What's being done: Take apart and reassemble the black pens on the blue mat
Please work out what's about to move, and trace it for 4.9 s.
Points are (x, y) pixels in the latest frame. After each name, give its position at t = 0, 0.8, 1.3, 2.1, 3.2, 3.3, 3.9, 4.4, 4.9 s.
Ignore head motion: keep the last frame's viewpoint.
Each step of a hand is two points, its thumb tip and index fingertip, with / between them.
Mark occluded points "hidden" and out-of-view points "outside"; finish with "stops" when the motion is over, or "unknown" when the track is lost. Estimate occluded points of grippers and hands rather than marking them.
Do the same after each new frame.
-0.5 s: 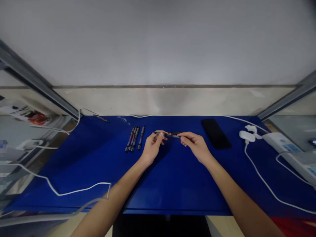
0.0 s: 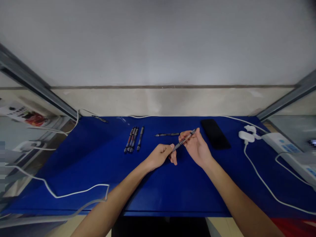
black pen: (184, 141) (187, 142) (187, 142) (189, 144) (190, 143) (191, 143) (192, 147) (191, 147) (190, 148)
left hand: (175, 144)/(177, 159) (171, 139)/(181, 154) (170, 139)/(181, 154) (179, 149)/(181, 159) (180, 151)/(185, 156) (180, 151)/(185, 156) (178, 146)/(184, 163) (181, 150)/(185, 162) (181, 155)/(184, 161)
right hand: (198, 128)/(186, 135) (201, 128)/(199, 142) (202, 128)/(199, 141) (203, 130)/(200, 145) (207, 130)/(202, 142) (208, 129)/(202, 142) (205, 130)/(203, 145) (206, 130)/(202, 145) (204, 130)/(200, 145)

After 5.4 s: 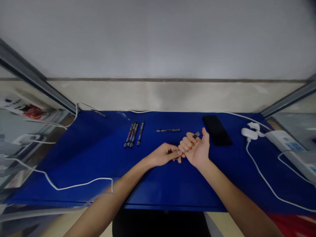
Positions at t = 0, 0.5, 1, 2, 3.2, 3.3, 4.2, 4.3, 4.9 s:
black pen: (187, 145) (189, 146) (189, 147) (183, 138) (183, 136) (183, 139) (188, 142) stops
left hand: (183, 153)/(186, 159) (182, 150)/(183, 161) (182, 150)/(182, 162) (178, 145)/(181, 149) (180, 147)/(177, 151) (182, 150)/(178, 153) (174, 137)/(183, 148) stops
right hand: (201, 128)/(198, 144) (201, 129)/(199, 143) (201, 130)/(200, 143) (193, 126)/(186, 131) (181, 134)/(177, 138) (192, 127)/(179, 134) (200, 125)/(200, 138) stops

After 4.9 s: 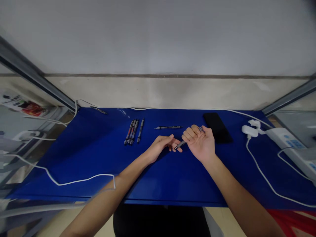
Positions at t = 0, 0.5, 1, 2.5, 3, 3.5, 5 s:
black pen: (189, 138) (189, 138) (188, 137) (138, 127) (138, 127) (139, 131) (139, 131)
black pen: (168, 127) (168, 127) (168, 127) (168, 127) (169, 129) (172, 133) (171, 135)
left hand: (174, 134)/(182, 145) (174, 135)/(182, 144) (175, 136)/(182, 144) (145, 123)/(141, 120) (144, 124)/(138, 117) (167, 136)/(169, 132) (169, 136)/(167, 138)
right hand: (201, 123)/(201, 135) (203, 123)/(201, 135) (206, 122)/(201, 134) (174, 139)/(172, 143) (179, 134)/(173, 130) (179, 133)/(176, 135) (175, 136)/(176, 135)

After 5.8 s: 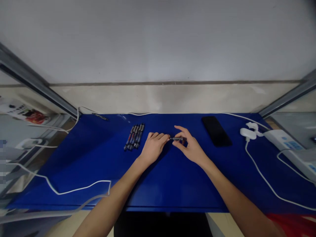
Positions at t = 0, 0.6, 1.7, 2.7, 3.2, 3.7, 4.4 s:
black pen: (170, 139) (165, 137) (156, 139) stops
black pen top section: (181, 139) (193, 133) hidden hidden hidden (190, 130) (190, 130)
left hand: (168, 140)/(169, 139) (167, 139)/(164, 141) (164, 134)/(160, 143) stops
right hand: (175, 141)/(174, 127) (188, 132)/(185, 131) (182, 134)/(181, 137) (181, 136)/(179, 135) (181, 137)/(179, 134) (183, 134)/(184, 144) (181, 136)/(180, 136)

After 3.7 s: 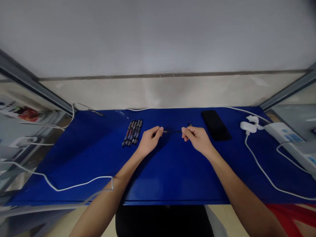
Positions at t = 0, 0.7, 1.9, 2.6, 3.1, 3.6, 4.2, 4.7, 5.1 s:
black pen: (155, 134) (154, 133) (151, 132) (150, 132) (152, 133) (157, 135) (164, 135) stops
left hand: (163, 128)/(160, 137) (162, 127)/(159, 137) (159, 125)/(157, 135) (158, 124)/(155, 134) (159, 125)/(156, 135) (163, 130)/(160, 139) (167, 134)/(164, 137) (165, 132)/(162, 137) (165, 132)/(162, 137)
right hand: (182, 128)/(183, 139) (180, 131)/(179, 131) (184, 128)/(181, 127) (186, 125)/(183, 127) (186, 125)/(183, 128) (180, 133)/(179, 136) (188, 125)/(187, 123) (185, 127)/(185, 127) (183, 129)/(183, 130)

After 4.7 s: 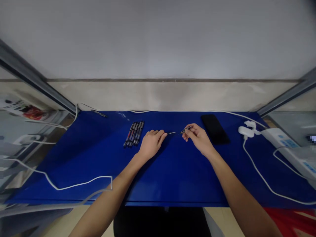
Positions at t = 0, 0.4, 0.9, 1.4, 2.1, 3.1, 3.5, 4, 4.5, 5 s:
black pen: (163, 134) (163, 135) (164, 135) (169, 141) (171, 139) (171, 141) (172, 137) (169, 132) (181, 139) (196, 134)
left hand: (166, 134)/(163, 139) (166, 134)/(163, 139) (167, 135)/(164, 139) (175, 145)/(170, 136) (173, 142)/(170, 141) (175, 145)/(170, 142) (171, 139)/(171, 140) (167, 132)/(166, 130) (175, 138)/(176, 152) (170, 132)/(177, 142)
right hand: (185, 129)/(185, 130) (183, 132)/(183, 132) (182, 133)/(180, 134) (174, 140)/(173, 145) (176, 138)/(177, 144) (175, 139)/(180, 147) (175, 138)/(175, 145) (183, 131)/(179, 129) (198, 124)/(185, 136) (214, 119)/(207, 132)

